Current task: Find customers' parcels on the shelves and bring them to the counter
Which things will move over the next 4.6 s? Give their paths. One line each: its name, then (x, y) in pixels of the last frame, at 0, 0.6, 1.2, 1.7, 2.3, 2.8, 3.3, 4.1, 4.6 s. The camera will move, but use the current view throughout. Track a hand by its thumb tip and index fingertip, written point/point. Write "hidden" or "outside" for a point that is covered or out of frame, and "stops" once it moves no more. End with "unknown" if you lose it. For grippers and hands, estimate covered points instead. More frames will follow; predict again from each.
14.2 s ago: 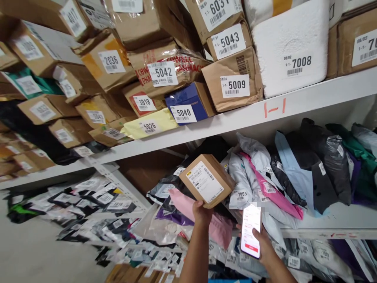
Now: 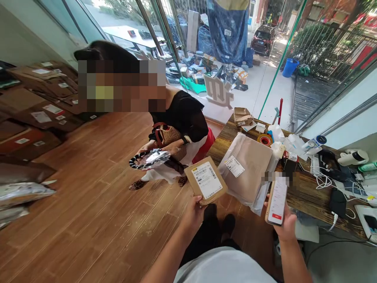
small cardboard box with white label: (206, 180) (213, 171) (210, 162) (220, 145) (229, 131) stops
smartphone with lit screen: (277, 199) (247, 192) (237, 185) (244, 180) (251, 185) (255, 176) (275, 176) (274, 176) (270, 174)
left hand: (201, 196)/(202, 191) (197, 181)/(205, 173) (199, 170)/(204, 167) unknown
right hand: (295, 216)/(276, 194) (251, 198)/(249, 185) (227, 198)/(239, 179) (234, 192)/(247, 175) (245, 189)/(256, 182) (254, 183)/(258, 172) (277, 187)/(274, 170) (274, 190)/(271, 170) (270, 188)/(268, 169)

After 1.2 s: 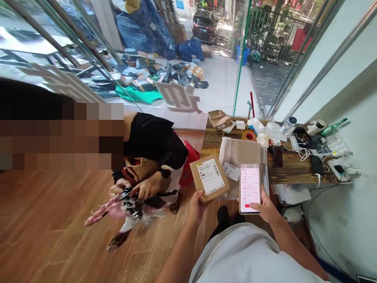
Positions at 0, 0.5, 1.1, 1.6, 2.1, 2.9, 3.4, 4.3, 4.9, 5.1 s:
small cardboard box with white label: (210, 178) (211, 156) (213, 138) stops
smartphone with lit screen: (250, 189) (254, 182) (259, 183) (259, 173) (274, 166) (275, 167) (271, 167) (264, 170) (267, 172) (268, 174)
right hand: (249, 205)/(249, 183) (252, 197)/(254, 176) (257, 190)/(261, 178) (261, 180)/(258, 169) (279, 175)/(271, 161) (280, 179)/(270, 162) (276, 179)/(267, 162) (270, 180)/(262, 165) (275, 186)/(265, 167) (276, 187)/(265, 167)

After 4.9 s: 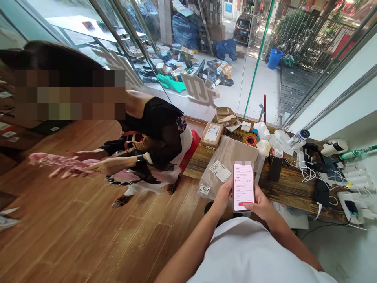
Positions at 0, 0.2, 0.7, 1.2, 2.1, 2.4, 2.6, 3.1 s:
smartphone with lit screen: (243, 187) (243, 189) (242, 190) (242, 192) (243, 195) (245, 195) (247, 194) (233, 198)
left hand: (233, 179)/(243, 180) (235, 181)/(243, 179) (235, 190)/(240, 180) (237, 182)/(238, 179) (236, 181)/(238, 182) (247, 196)/(244, 180) (246, 190)/(243, 180) (219, 186)/(228, 187)
right hand: (244, 207)/(243, 180) (244, 209)/(243, 180) (253, 187)/(241, 181) (258, 186)/(241, 183) (257, 191)/(242, 185) (259, 191)/(245, 185) (259, 190)/(245, 185) (243, 192)/(232, 189)

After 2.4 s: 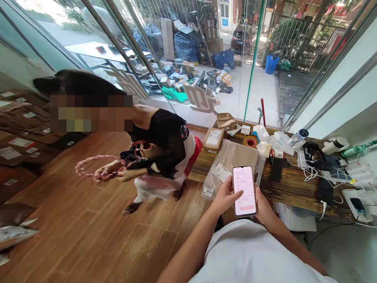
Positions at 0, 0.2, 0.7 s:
smartphone with lit screen: (244, 191) (246, 190) (233, 195)
left hand: (245, 191)/(243, 178) (244, 186)/(242, 178) (220, 184)/(228, 185)
right hand: (257, 186)/(244, 183) (257, 186)/(245, 183) (243, 189)/(232, 187)

